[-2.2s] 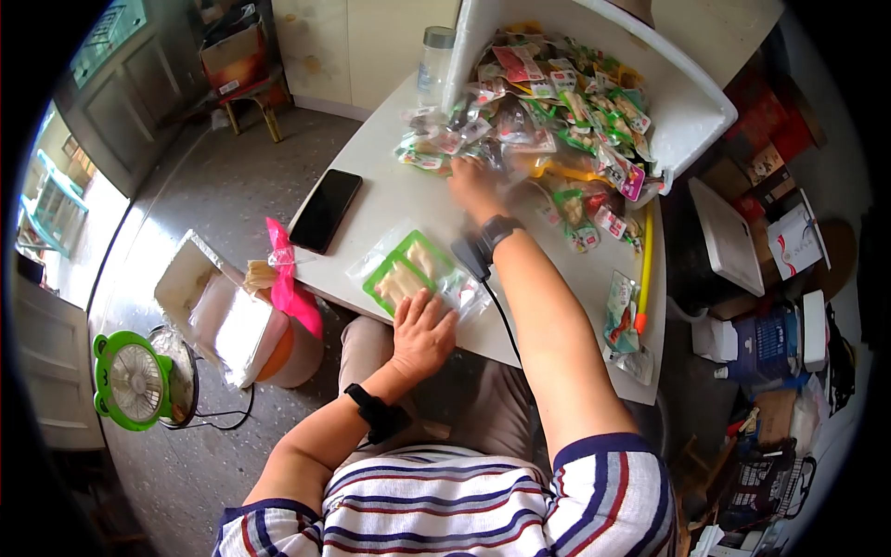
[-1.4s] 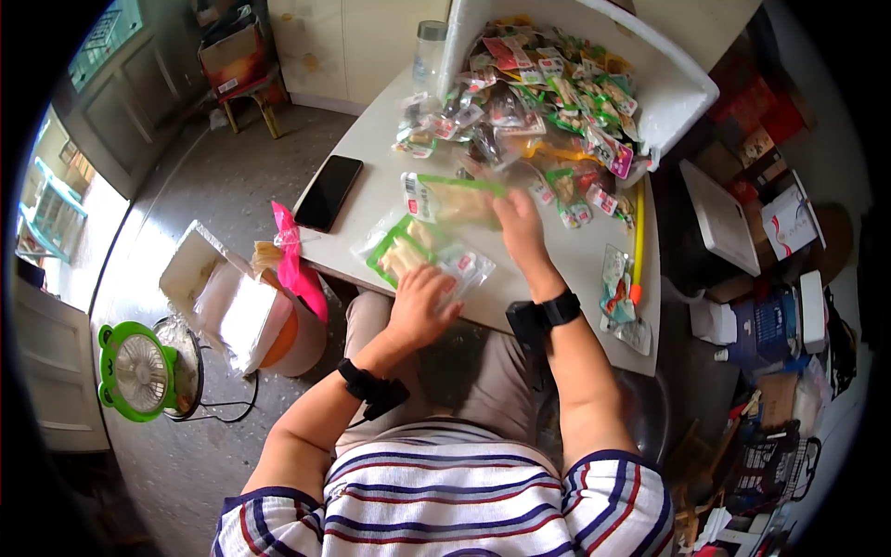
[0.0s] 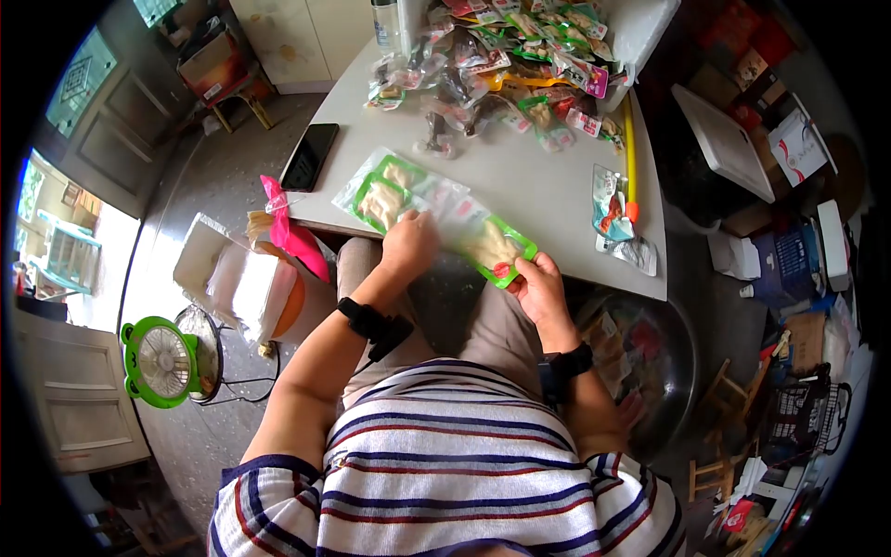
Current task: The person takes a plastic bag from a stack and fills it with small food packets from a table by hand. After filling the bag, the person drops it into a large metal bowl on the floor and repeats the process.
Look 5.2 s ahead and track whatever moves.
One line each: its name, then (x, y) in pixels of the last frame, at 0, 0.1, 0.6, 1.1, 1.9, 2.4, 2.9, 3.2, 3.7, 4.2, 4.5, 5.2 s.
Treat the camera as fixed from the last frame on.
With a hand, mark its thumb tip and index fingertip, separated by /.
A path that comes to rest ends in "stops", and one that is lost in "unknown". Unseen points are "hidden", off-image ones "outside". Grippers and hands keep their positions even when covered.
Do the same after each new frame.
clear plastic bag with green packets: (404, 198) (405, 198) (415, 207) (419, 209) (481, 291) (650, 339) (628, 401) (623, 394) hidden hidden hidden hidden
green food packet: (483, 240) (478, 236) (425, 204) (418, 198) (490, 298) (650, 338) (626, 400) hidden hidden hidden hidden hidden
left hand: (435, 231)/(430, 229) (438, 231)/(433, 230) (455, 249)/(449, 249) (446, 271)/(452, 249) (469, 274)/(485, 263) (428, 299)/(432, 293) (423, 297)/(428, 292) (422, 296)/(426, 291) (363, 263)/(365, 256) (253, 293)/(245, 286) (251, 294)/(251, 296) (232, 287)/(232, 289)
right hand: (520, 259)/(517, 253) (513, 256)/(510, 250) (462, 223)/(458, 221) (481, 238)/(485, 227) (524, 290)/(528, 282) (667, 354)/(665, 355) (644, 404)/(647, 397) (632, 407)/(643, 398) (584, 304)/(583, 299) (513, 287)/(514, 282) stops

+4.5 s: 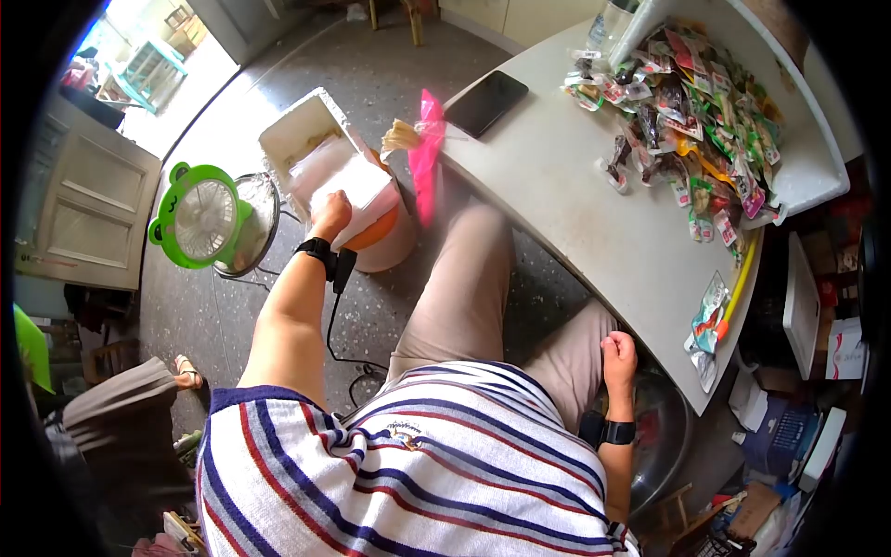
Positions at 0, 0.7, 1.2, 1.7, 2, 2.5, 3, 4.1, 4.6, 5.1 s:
clear plastic bag: (355, 188) (347, 182) (443, 215) (577, 243) (582, 230) (572, 205) (566, 196) (570, 187) (584, 207) (597, 224)
dark snack packet with red label: (617, 162) (617, 162) (617, 162) (617, 162) (617, 162) (617, 162) (617, 162) (646, 161) (645, 274) (627, 261)
left hand: (344, 200)/(341, 201) (326, 182)/(323, 184) (413, 182)/(412, 180) (531, 182)/(529, 179) (555, 194)/(561, 175) (594, 248)/(589, 242) (588, 228)/(580, 229) (582, 231)/(576, 225) (595, 241)/(587, 238) (607, 251)/(602, 246)
right hand: (608, 340)/(611, 335) (604, 340)/(606, 335) (604, 325)/(612, 312) (630, 282)/(628, 276) (616, 241)/(615, 235) (614, 235)/(611, 228) (615, 223)/(611, 221) (664, 189)/(668, 189) (674, 312)/(665, 314) (656, 294)/(650, 292)

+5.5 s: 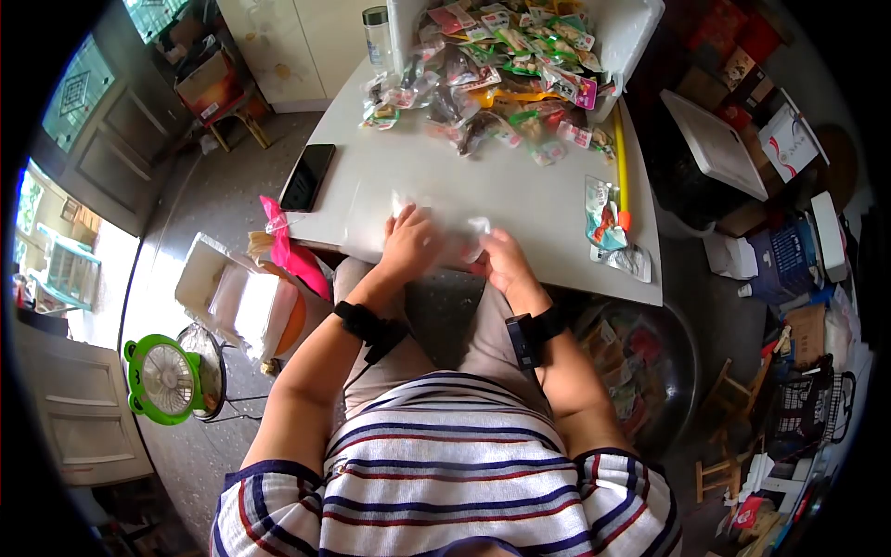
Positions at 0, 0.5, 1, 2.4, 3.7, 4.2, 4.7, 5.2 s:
clear plastic bag: (415, 220) (419, 214) (424, 202) (412, 193) (418, 211) (422, 213) (415, 213) (438, 236)
dark snack packet with red label: (443, 227) (428, 213) (430, 199) (414, 188) (421, 206) hidden hidden hidden
dark snack packet with red label: (476, 130) (476, 130) (476, 130) (502, 182) (491, 241) (431, 217) (422, 216) hidden
left hand: (439, 241)/(436, 237) (448, 251)/(449, 242) (438, 246)/(439, 236) (433, 238)/(433, 230) (460, 248)/(454, 249) (450, 252)/(447, 253) (446, 272)/(449, 254) (444, 266)/(454, 252)
right hand: (481, 235)/(472, 233) (472, 236)/(467, 236) (467, 227)/(465, 220) (524, 209)/(524, 202) (524, 267)/(522, 263) (470, 236)/(468, 236) (477, 239)/(475, 235) (480, 255)/(483, 246)

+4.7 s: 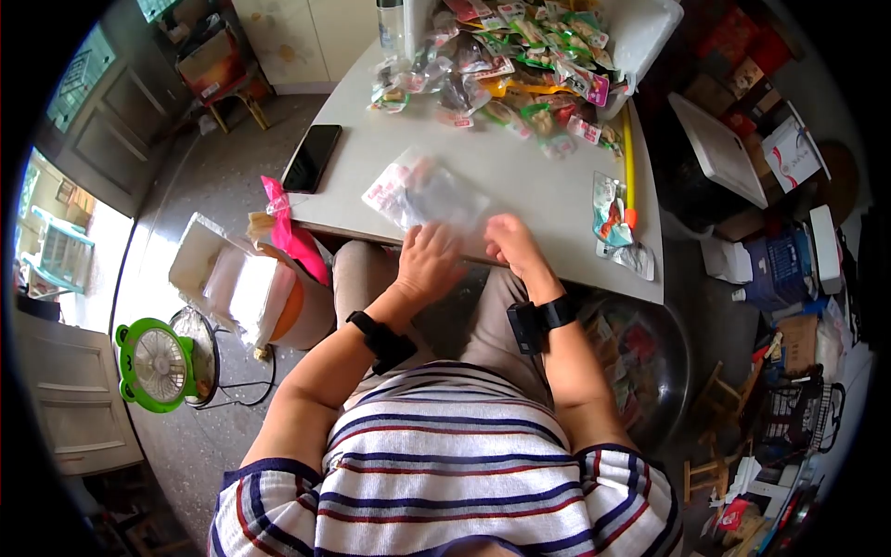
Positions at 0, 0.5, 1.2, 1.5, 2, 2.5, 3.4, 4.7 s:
clear plastic bag: (425, 199) (452, 223) (649, 340) (617, 385) (614, 392) hidden hidden hidden
clear plastic bag: hidden hidden hidden hidden hidden hidden (249, 281) (352, 256)
left hand: (456, 260)/(460, 242) (460, 254)/(471, 240) (408, 295)/(411, 288) (408, 299)/(412, 292) (411, 302)/(413, 294) (357, 273)/(358, 264) (246, 301)/(246, 304) (283, 238)/(288, 237)
right hand: (488, 228)/(484, 224) (495, 245)/(499, 235) (662, 350)/(661, 353) (631, 396)/(633, 397) (607, 421)/(607, 421) (586, 337)/(586, 335) (514, 300)/(514, 295) (450, 267)/(440, 259)

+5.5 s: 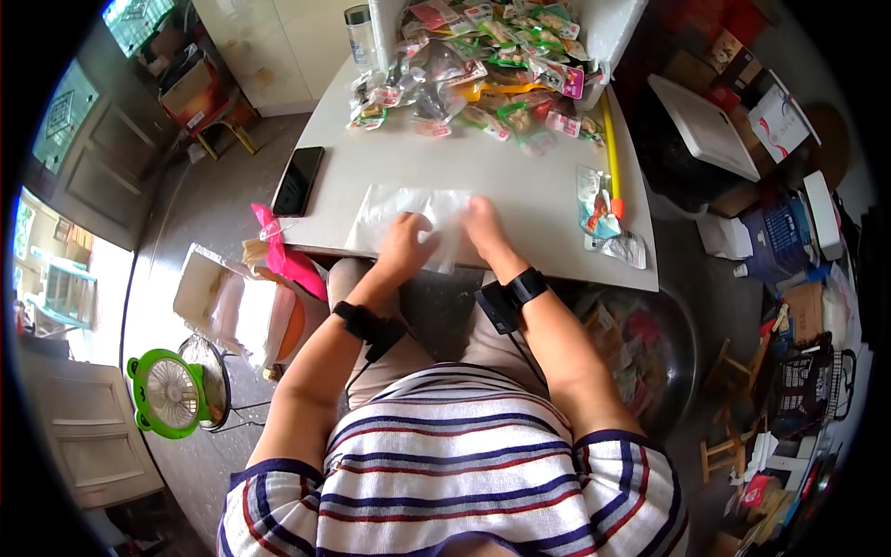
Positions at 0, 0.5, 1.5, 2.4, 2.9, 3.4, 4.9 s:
clear plastic bag: (409, 226) (401, 216) (391, 204) (395, 204) (402, 213) (407, 216) (418, 209)
dark snack packet with white label: hidden hidden hidden (506, 143) (504, 234) (496, 238) (443, 211)
left hand: (435, 235)/(426, 227) (444, 230)/(435, 233) (425, 223)/(423, 212) (426, 228)/(427, 214) (437, 232)/(436, 222) (443, 236)/(442, 225) (440, 237)/(444, 223)
right hand: (458, 211)/(457, 211) (447, 211)/(445, 208) (456, 179)/(456, 175) (537, 153)/(533, 148) (547, 234)/(540, 226) (540, 228)/(533, 223) (479, 218)/(476, 215)

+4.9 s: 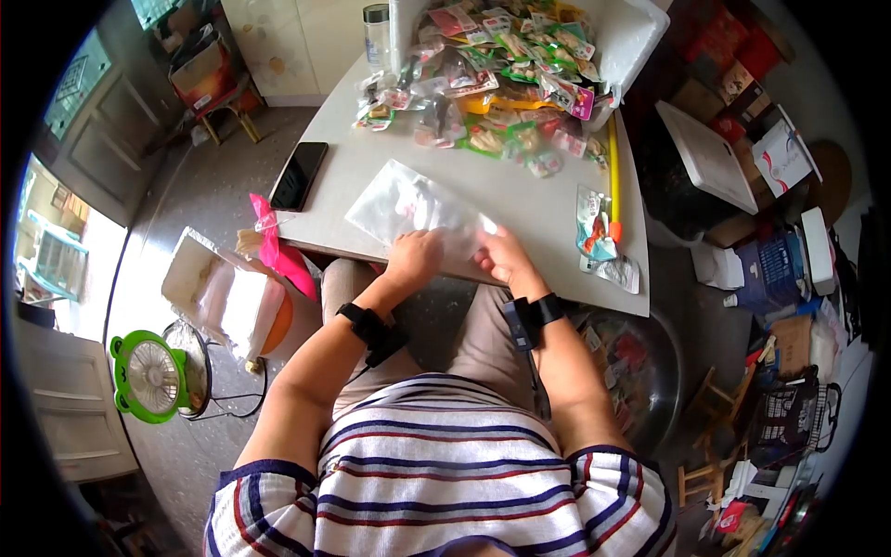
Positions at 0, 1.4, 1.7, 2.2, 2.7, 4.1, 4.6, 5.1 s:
clear plastic bag: (418, 216) (400, 200) (401, 202) (405, 212) stops
dark snack packet with white label: (443, 220) (401, 193) (399, 196) (406, 203) stops
dark snack packet in clear wrap: (440, 116) (437, 112) (472, 135) (502, 263) (515, 242) (503, 250) (499, 242) (486, 240)
left hand: (437, 246)/(442, 232) (436, 242)/(437, 231) (435, 243)/(436, 235) (440, 241)/(438, 240) (469, 256)/(463, 243) (444, 247)/(441, 247) (444, 237)/(439, 240) (449, 247)/(447, 248)
right hand: (478, 230)/(475, 228) (449, 122)/(458, 119) (493, 144)/(495, 142) (536, 271)/(539, 267) (544, 271)/(544, 269) (539, 267)/(535, 262) (530, 259)/(527, 254) (512, 256)/(513, 248)

